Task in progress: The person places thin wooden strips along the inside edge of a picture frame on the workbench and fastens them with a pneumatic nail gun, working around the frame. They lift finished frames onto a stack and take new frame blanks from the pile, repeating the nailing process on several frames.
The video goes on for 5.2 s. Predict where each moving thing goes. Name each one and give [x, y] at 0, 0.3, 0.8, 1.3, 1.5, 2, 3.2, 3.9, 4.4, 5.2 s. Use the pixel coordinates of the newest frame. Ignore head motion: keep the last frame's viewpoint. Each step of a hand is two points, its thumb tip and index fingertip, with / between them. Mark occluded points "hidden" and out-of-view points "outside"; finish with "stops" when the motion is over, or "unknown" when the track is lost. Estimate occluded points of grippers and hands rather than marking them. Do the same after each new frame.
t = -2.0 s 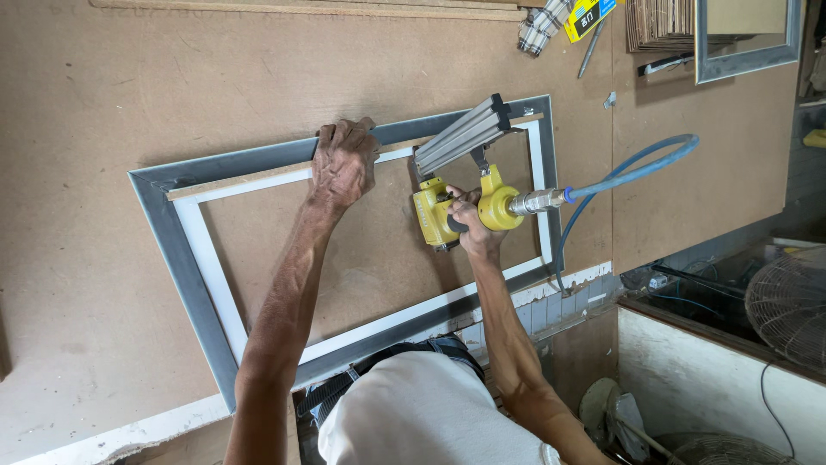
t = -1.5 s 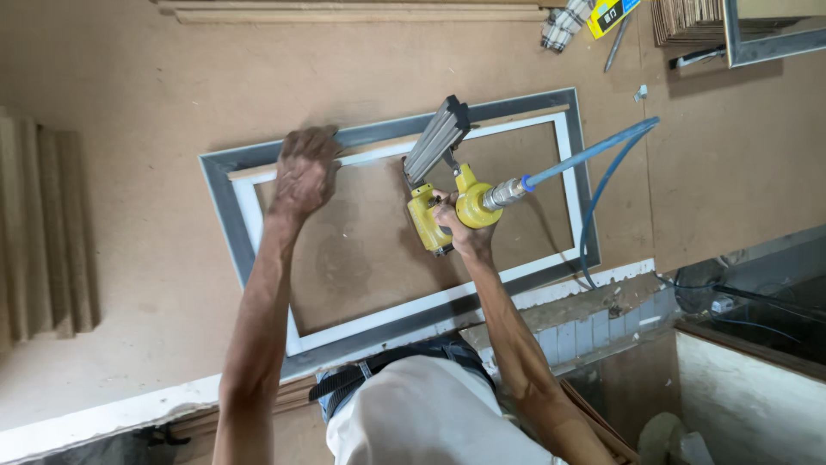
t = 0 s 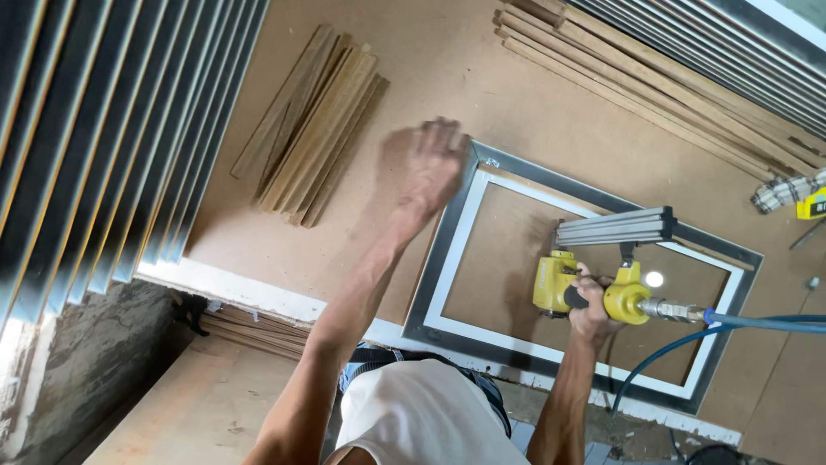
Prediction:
yellow pneumatic nail gun: [591, 271] [588, 259] [570, 241] [570, 246] [572, 242] [534, 193] [518, 259] [508, 269] [619, 293] [744, 409]
grey and white picture frame: [583, 274] [583, 274] [583, 274] [583, 274] [583, 274] [583, 274] [583, 274] [583, 274] [567, 277] [615, 223]
long thin wooden strip: [613, 217] [613, 217] [613, 217] [613, 217] [613, 217] [613, 217] [613, 217] [613, 217] [613, 217] [626, 172]
short thin wooden strip: hidden [310, 111] [402, 175] [425, 211] [429, 209] [436, 213] [442, 207] [446, 201] [695, 340] [695, 340]
left hand: [451, 152]/[456, 135] [318, 126]/[305, 109] [409, 209]/[407, 201] [438, 220]/[437, 211] [442, 222]/[438, 214] [449, 226]/[444, 220] [434, 271]/[429, 261] [431, 279]/[425, 270] [425, 256]/[408, 225] [633, 160]/[683, 117]
right hand: [589, 285]/[608, 276] [585, 270]/[604, 260] [562, 253]/[570, 250] [561, 260]/[566, 263] [567, 262]/[571, 265] [545, 211]/[555, 213] [530, 279]/[541, 281] [523, 292]/[528, 293] [621, 312]/[626, 312] [732, 408]/[743, 411]

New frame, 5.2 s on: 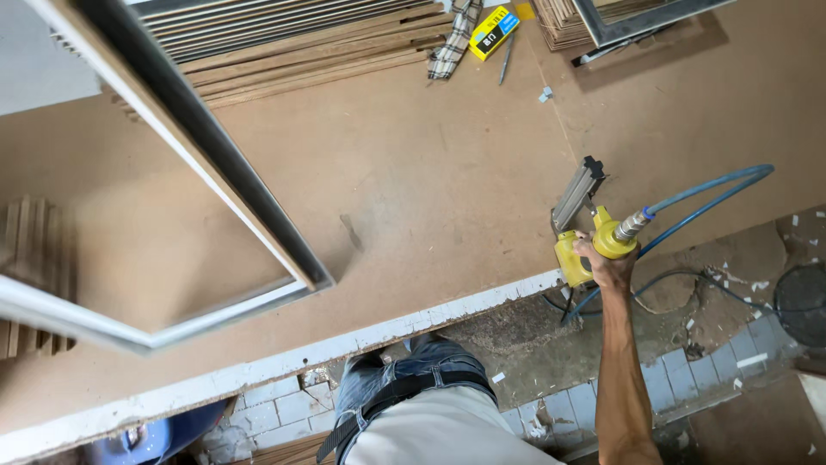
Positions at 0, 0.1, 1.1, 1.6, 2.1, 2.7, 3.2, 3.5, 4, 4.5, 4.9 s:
yellow pneumatic nail gun: [590, 232] [590, 231] [599, 242] [605, 252] [602, 249] [600, 247] [509, 202] [468, 193] [475, 195] [427, 214] [397, 210]
grey and white picture frame: [142, 194] [140, 194] [307, 261] stops
long thin wooden strip: [194, 149] [214, 171] [351, 338] stops
long thin wooden strip: hidden hidden [284, 85] [290, 84] [293, 205] [307, 203] [306, 205] [302, 214] [301, 214] [297, 202] [295, 202]
left hand: [176, 138]/[165, 89] [211, 140]/[207, 97] [301, 81]/[304, 64] [311, 77]/[316, 63] [292, 211]/[295, 199] [314, 211]/[317, 198] [390, 185]/[389, 174] [394, 188]/[394, 183] [396, 191]/[396, 184] [359, 193]/[363, 184] [337, 199]/[339, 193]
right hand: [581, 239]/[591, 234] [580, 237]/[589, 233] [594, 240]/[604, 237] [601, 258]/[615, 253] [595, 254]/[609, 248] [594, 255]/[604, 250] [510, 218]/[520, 207] [469, 202]/[473, 199] [476, 210]/[480, 207] [427, 235]/[428, 228] [398, 229]/[399, 224]

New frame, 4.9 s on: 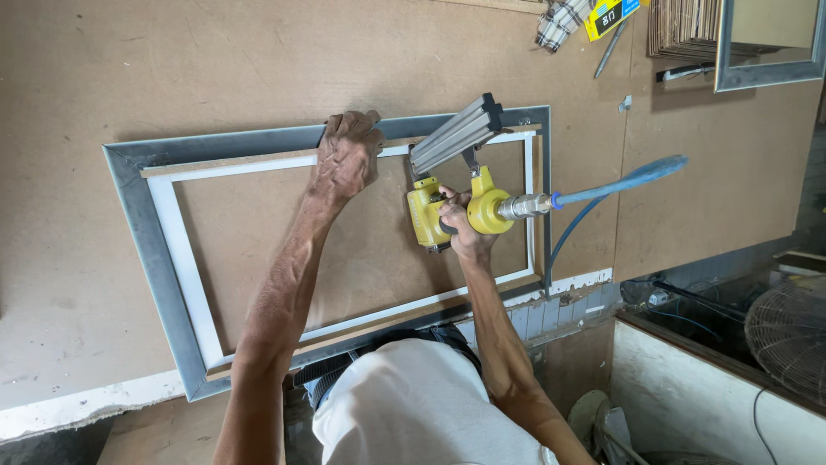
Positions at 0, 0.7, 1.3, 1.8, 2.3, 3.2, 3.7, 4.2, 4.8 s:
yellow pneumatic nail gun: [456, 189] [393, 207] [338, 210] [376, 204] [391, 185] [361, 194] [229, 161] [215, 166] [247, 256]
long thin wooden strip: [342, 150] [342, 153] [324, 147] [332, 173] stops
short thin wooden strip: hidden hidden hidden hidden outside [178, 228] [196, 232] [199, 232] [194, 239]
left hand: [375, 146]/[379, 138] [288, 153]/[294, 139] [288, 166]/[281, 148] [227, 151]/[220, 126] outside [177, 233]/[164, 225] [193, 237]/[180, 234] [202, 242]/[184, 236] [214, 286]/[187, 280]
right hand: [450, 209]/[456, 206] [390, 224]/[397, 218] [345, 227]/[351, 221] [386, 216]/[395, 204] [396, 192]/[408, 175] [372, 200]/[375, 200] [281, 166]/[292, 164] [268, 171]/[280, 167] [295, 256]/[303, 251]

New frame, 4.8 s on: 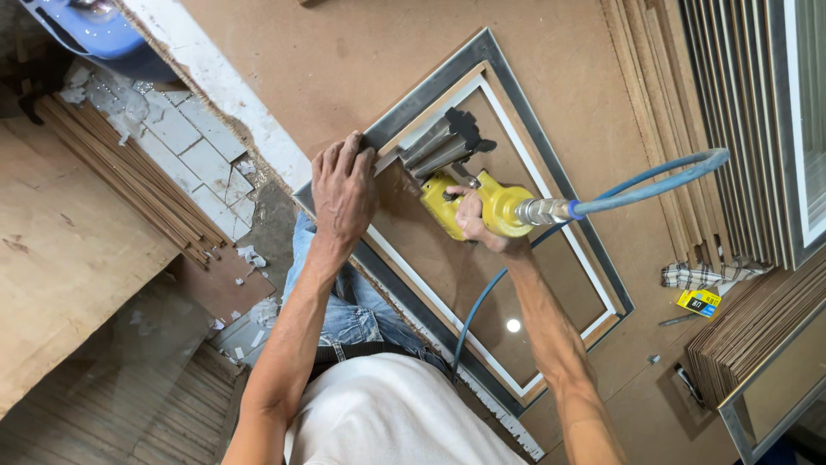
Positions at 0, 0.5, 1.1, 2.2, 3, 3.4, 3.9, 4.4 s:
yellow pneumatic nail gun: [465, 187] [448, 194] [498, 253] [568, 432] stops
grey and white picture frame: [471, 226] [471, 226] [486, 236] [530, 237] hidden hidden hidden hidden
long thin wooden strip: [432, 310] [432, 310] [432, 310] [447, 339] hidden hidden hidden hidden
short thin wooden strip: [587, 342] [587, 342] [587, 342] [609, 378] hidden hidden hidden hidden
long thin wooden strip: [552, 187] [552, 187] [552, 187] [640, 188] hidden hidden hidden hidden
short thin wooden strip: [407, 133] [408, 133] [410, 131] [424, 103] hidden hidden hidden hidden
left hand: [374, 168]/[373, 145] [365, 179]/[361, 157] [358, 172]/[360, 148] [433, 207]/[455, 131] unknown
right hand: [465, 220]/[475, 224] [447, 223]/[456, 232] [497, 281]/[502, 282] [496, 358]/[498, 329] unknown

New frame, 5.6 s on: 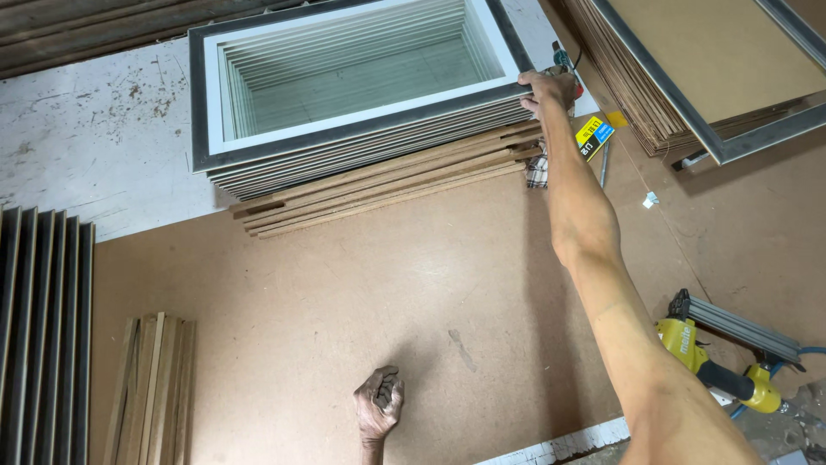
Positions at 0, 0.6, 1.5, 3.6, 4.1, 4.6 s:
yellow pneumatic nail gun: [716, 355] [716, 355] [716, 355] [663, 303] [691, 322] [699, 319]
grey and white picture frame: [359, 71] [367, 193] [434, 370] [422, 379] stops
left hand: [399, 379]/[394, 368] [282, 297]/[273, 288] [285, 426]/[267, 446] unknown
right hand: [513, 68]/[528, 70] [520, 296]/[518, 275] [641, 378]/[642, 371] [641, 317]/[654, 308] [683, 328]/[694, 327] [693, 329]/[706, 321]

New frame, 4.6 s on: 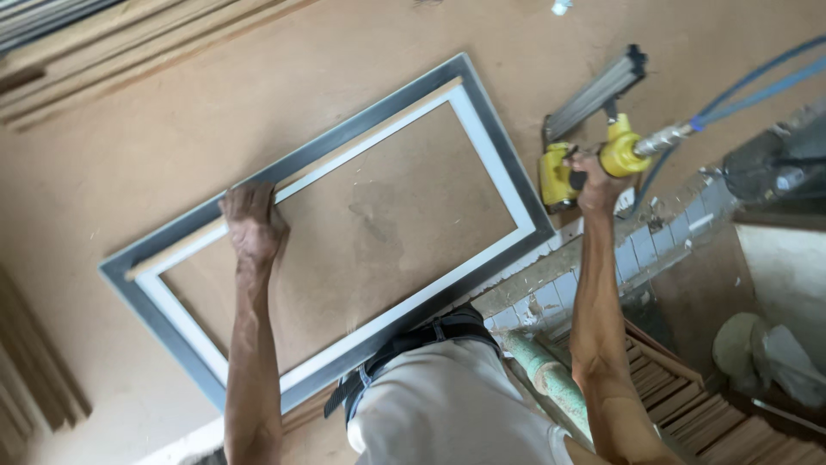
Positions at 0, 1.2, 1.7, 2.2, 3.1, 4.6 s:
yellow pneumatic nail gun: [591, 145] [506, 143] [478, 134] [479, 146] [397, 181] [324, 237]
long thin wooden strip: [297, 177] [283, 188] [279, 198] [279, 197] [278, 190] [280, 177]
left hand: [267, 200]/[270, 188] [383, 135]/[384, 125] [388, 137]/[390, 125] [389, 137]/[391, 124] [306, 184]/[306, 167] [231, 235]/[220, 217]
right hand: [585, 156]/[597, 146] [512, 157]/[520, 151] [482, 151]/[487, 144] [481, 170]/[485, 170] [401, 205]/[404, 195] [331, 261]/[331, 248]

